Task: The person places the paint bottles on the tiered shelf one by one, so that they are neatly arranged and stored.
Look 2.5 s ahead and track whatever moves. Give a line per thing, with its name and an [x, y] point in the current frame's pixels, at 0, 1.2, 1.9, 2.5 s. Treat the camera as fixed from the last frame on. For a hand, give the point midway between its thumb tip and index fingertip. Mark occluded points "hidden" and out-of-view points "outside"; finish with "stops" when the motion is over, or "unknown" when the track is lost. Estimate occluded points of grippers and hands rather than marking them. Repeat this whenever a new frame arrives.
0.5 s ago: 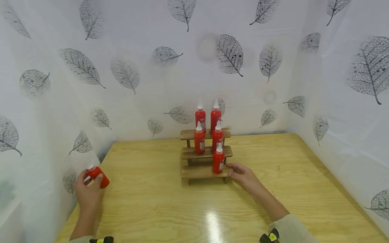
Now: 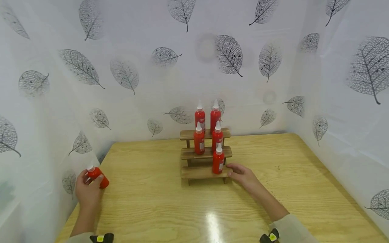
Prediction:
red paint bottle with white nozzle: [98, 177] [134, 164] [169, 161] [193, 163]
left hand: [91, 172] [131, 158] [168, 156] [194, 157]

